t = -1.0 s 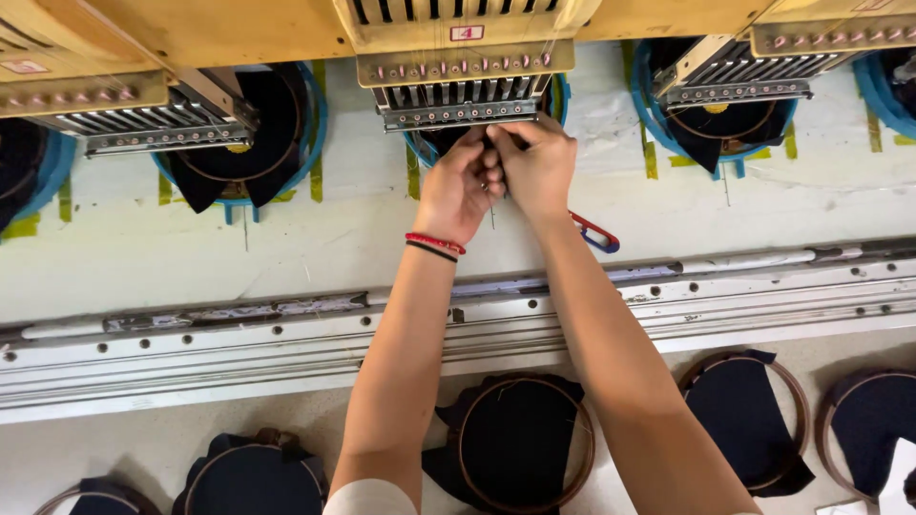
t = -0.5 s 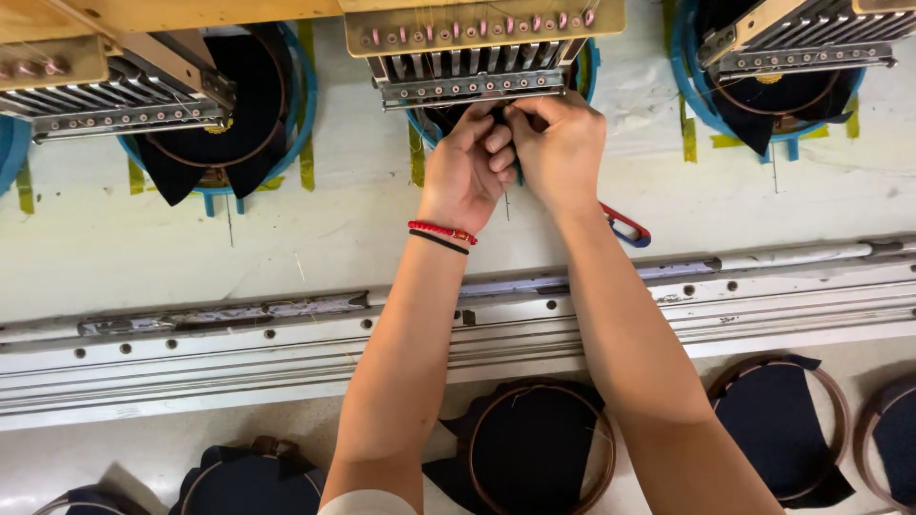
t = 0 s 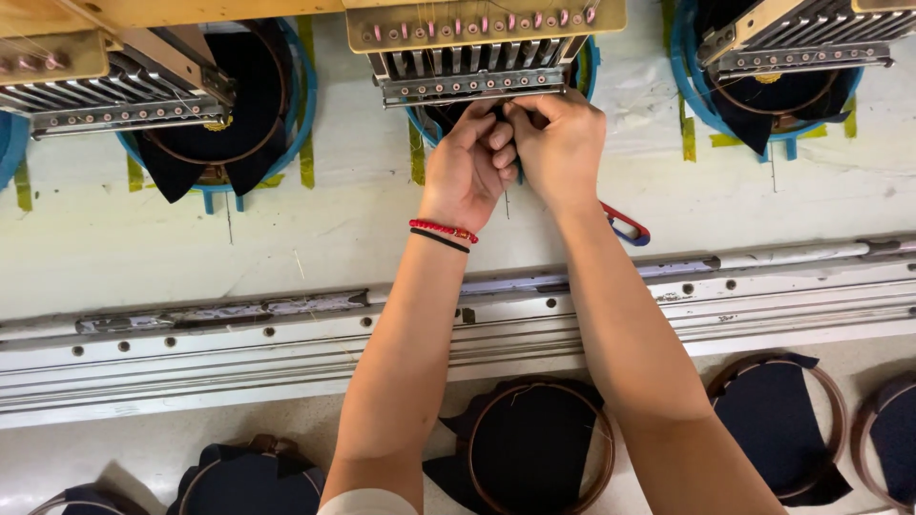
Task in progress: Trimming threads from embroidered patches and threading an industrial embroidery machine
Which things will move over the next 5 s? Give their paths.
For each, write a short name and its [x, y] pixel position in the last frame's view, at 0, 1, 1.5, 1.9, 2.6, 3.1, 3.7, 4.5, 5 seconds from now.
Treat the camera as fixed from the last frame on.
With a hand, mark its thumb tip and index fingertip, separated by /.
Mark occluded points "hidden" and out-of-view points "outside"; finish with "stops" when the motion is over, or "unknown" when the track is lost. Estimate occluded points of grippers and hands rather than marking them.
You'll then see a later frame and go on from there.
thin embroidery thread: [502, 106] hidden hidden [516, 124] [478, 155] [510, 107] [513, 107] stops
left hand: [494, 120]/[499, 108] [504, 81]/[511, 94] [320, 191]/[314, 170] [189, 405]/[193, 385] [466, 163]/[468, 173] [491, 115]/[507, 94] stops
right hand: [521, 111]/[509, 109] [524, 105]/[522, 99] [556, 114]/[534, 99] [566, 109]/[534, 106] [500, 156]/[486, 138] [518, 104]/[517, 104] [522, 109]/[518, 105] [530, 113]/[524, 108] [533, 109]/[526, 108]

